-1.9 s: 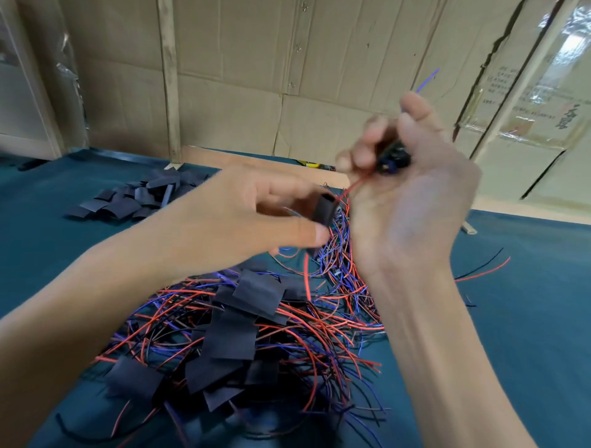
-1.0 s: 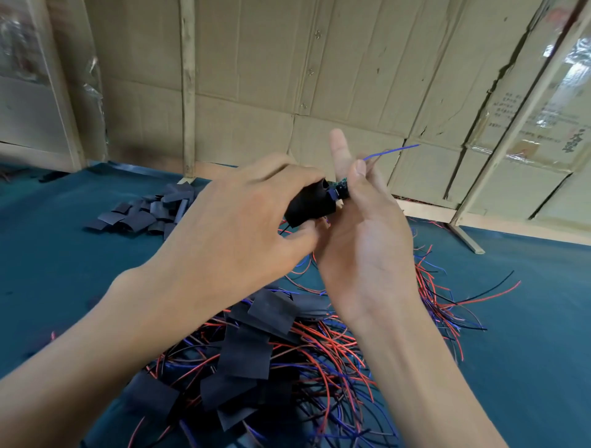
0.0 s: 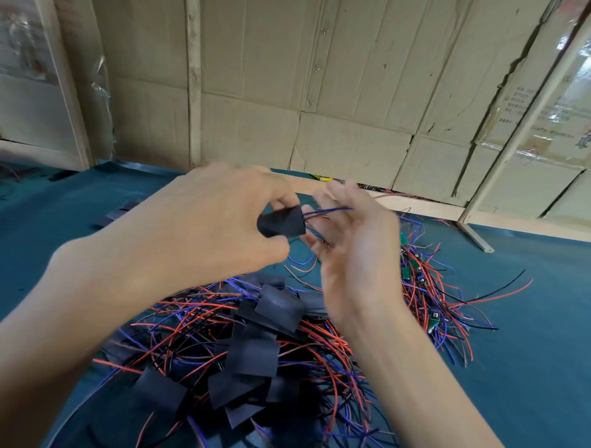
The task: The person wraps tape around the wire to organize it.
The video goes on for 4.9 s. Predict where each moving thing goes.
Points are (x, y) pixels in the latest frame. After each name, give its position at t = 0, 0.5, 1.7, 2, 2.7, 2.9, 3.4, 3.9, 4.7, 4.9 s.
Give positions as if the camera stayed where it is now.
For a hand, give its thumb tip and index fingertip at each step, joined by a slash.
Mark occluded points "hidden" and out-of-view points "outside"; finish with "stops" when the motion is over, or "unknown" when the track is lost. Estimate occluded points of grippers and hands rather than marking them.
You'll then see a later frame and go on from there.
black heat-shrink sleeve: (282, 222) (245, 324) stops
small circuit board with wires: (300, 218) (249, 324) hidden hidden hidden hidden hidden hidden hidden hidden
black heat-shrink sleeve: hidden hidden (209, 254) (204, 243) (315, 216) (293, 195) (278, 192) (279, 197) stops
small circuit board with wires: hidden hidden (428, 237) (481, 164) (513, 122) (451, 205) (403, 203) (414, 187) (318, 203) (314, 198)
left hand: (290, 240)/(304, 209) (242, 222)/(239, 205) (212, 263)/(208, 238) (210, 251)/(204, 239) (310, 237)/(308, 216) (300, 219)/(293, 198) (275, 217)/(286, 187) (281, 221)/(287, 193) (293, 221)/(310, 191) (289, 216)/(301, 187)
right hand: (338, 190)/(323, 187) (410, 219)/(408, 213) (417, 228)/(425, 236) (498, 149)/(491, 159) (586, 35)/(566, 28) (460, 173)/(420, 167) (356, 181)/(342, 212) (367, 167)/(363, 177) (314, 226)/(342, 148) (307, 214)/(308, 194)

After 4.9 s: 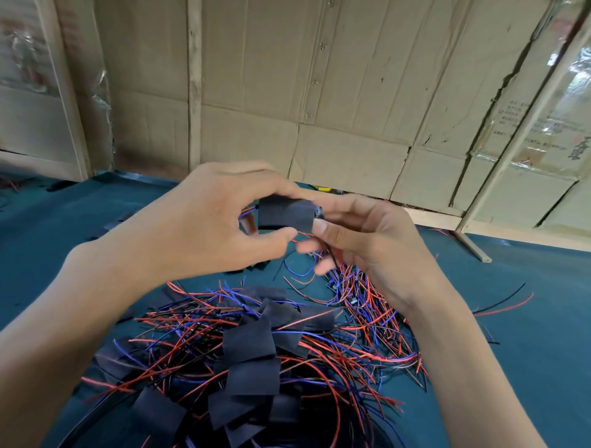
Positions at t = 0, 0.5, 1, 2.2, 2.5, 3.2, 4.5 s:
black heat-shrink sleeve: (285, 214) (280, 220) (262, 302) (260, 298) stops
small circuit board with wires: (316, 213) (311, 223) (264, 303) (255, 295) (255, 295) (255, 295) hidden
black heat-shrink sleeve: hidden hidden hidden (177, 253) (179, 243) (193, 211) (331, 241)
small circuit board with wires: hidden hidden hidden hidden (424, 273) (430, 307) (473, 150)
left hand: (291, 232)/(303, 203) (289, 236)/(300, 205) (269, 327)/(257, 303) (184, 267)/(182, 245) (193, 259)/(190, 246) (210, 196)/(210, 221) (336, 256)/(346, 226)
right hand: (308, 229)/(309, 208) (322, 233)/(313, 213) (335, 262)/(328, 251) (407, 298)/(419, 297) (418, 268)/(416, 268) (432, 303)/(442, 303) (465, 162)/(472, 156)

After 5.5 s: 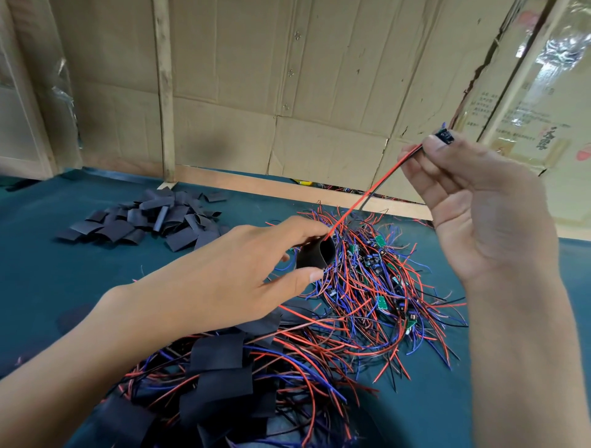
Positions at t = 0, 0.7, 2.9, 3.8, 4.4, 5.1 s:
black heat-shrink sleeve: (316, 254) (312, 253) (256, 313) (238, 334) stops
small circuit board with wires: (442, 138) (431, 145) (259, 313) (239, 334) (239, 334) hidden
small circuit board with wires: hidden hidden hidden (400, 276) (426, 202) hidden
left hand: (328, 269)/(340, 223) (322, 269)/(330, 225) (278, 317)/(284, 266) (209, 273)/(195, 264) (177, 258)/(190, 244) unknown
right hand: (427, 149)/(436, 140) (417, 156)/(426, 145) (390, 305)/(394, 307) (389, 272)/(396, 273) (427, 198)/(429, 185) unknown

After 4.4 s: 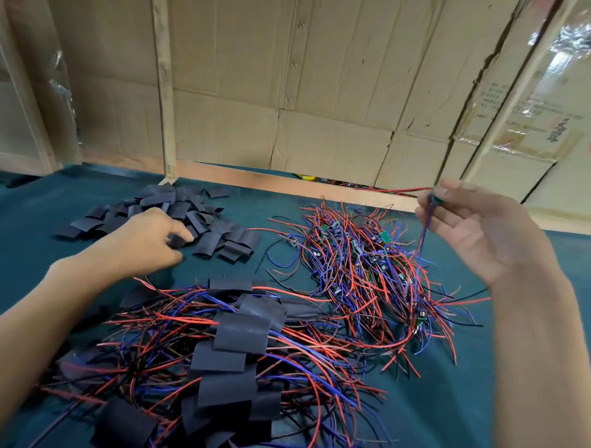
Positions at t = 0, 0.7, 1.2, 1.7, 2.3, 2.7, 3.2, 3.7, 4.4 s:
black heat-shrink sleeve: (176, 240) hidden hidden hidden hidden hidden (296, 186) (287, 204) (270, 217)
small circuit board with wires: (436, 198) hidden hidden hidden hidden hidden (322, 168) (318, 198) (299, 213)

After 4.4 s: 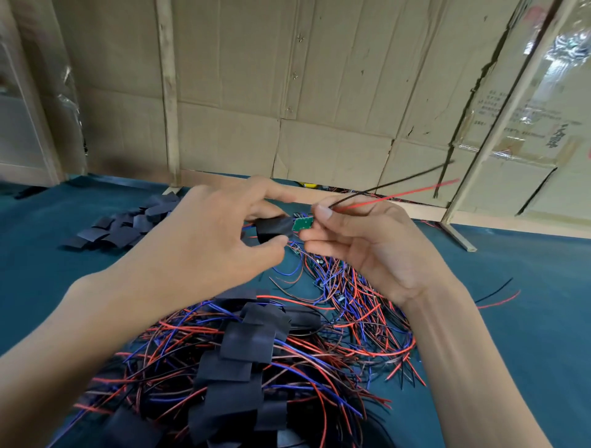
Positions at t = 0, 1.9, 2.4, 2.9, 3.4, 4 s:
black heat-shrink sleeve: (274, 227) (266, 237) (282, 282) (294, 319) (240, 307) (240, 307)
small circuit board with wires: (303, 223) (272, 237) (279, 257) (297, 314) (240, 307) (240, 307)
left hand: (286, 243)/(302, 198) (317, 274)/(281, 137) (317, 285)/(303, 185) (321, 334)/(310, 275) (272, 241)/(266, 237) (218, 274)/(208, 269)

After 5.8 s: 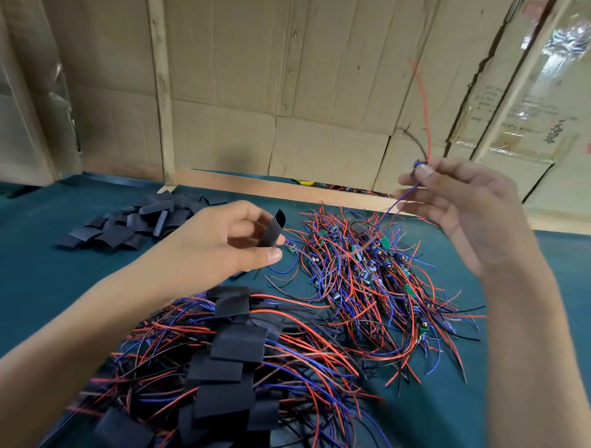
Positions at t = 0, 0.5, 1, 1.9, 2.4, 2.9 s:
black heat-shrink sleeve: (272, 230) (250, 221) (237, 212) (240, 227) (238, 223) (241, 216)
small circuit board with wires: (420, 170) (414, 142) (335, 225) (343, 236) (373, 219) (348, 229)
left hand: (282, 256)/(281, 234) (278, 248)/(272, 236) (292, 212)/(269, 164) (277, 224)/(257, 236) (277, 226)/(253, 236) (284, 218)/(262, 229)
right hand: (419, 175)/(414, 175) (415, 149)/(403, 146) (340, 220)/(318, 231) (321, 222)/(311, 242) (360, 202)/(346, 232) (333, 217)/(319, 245)

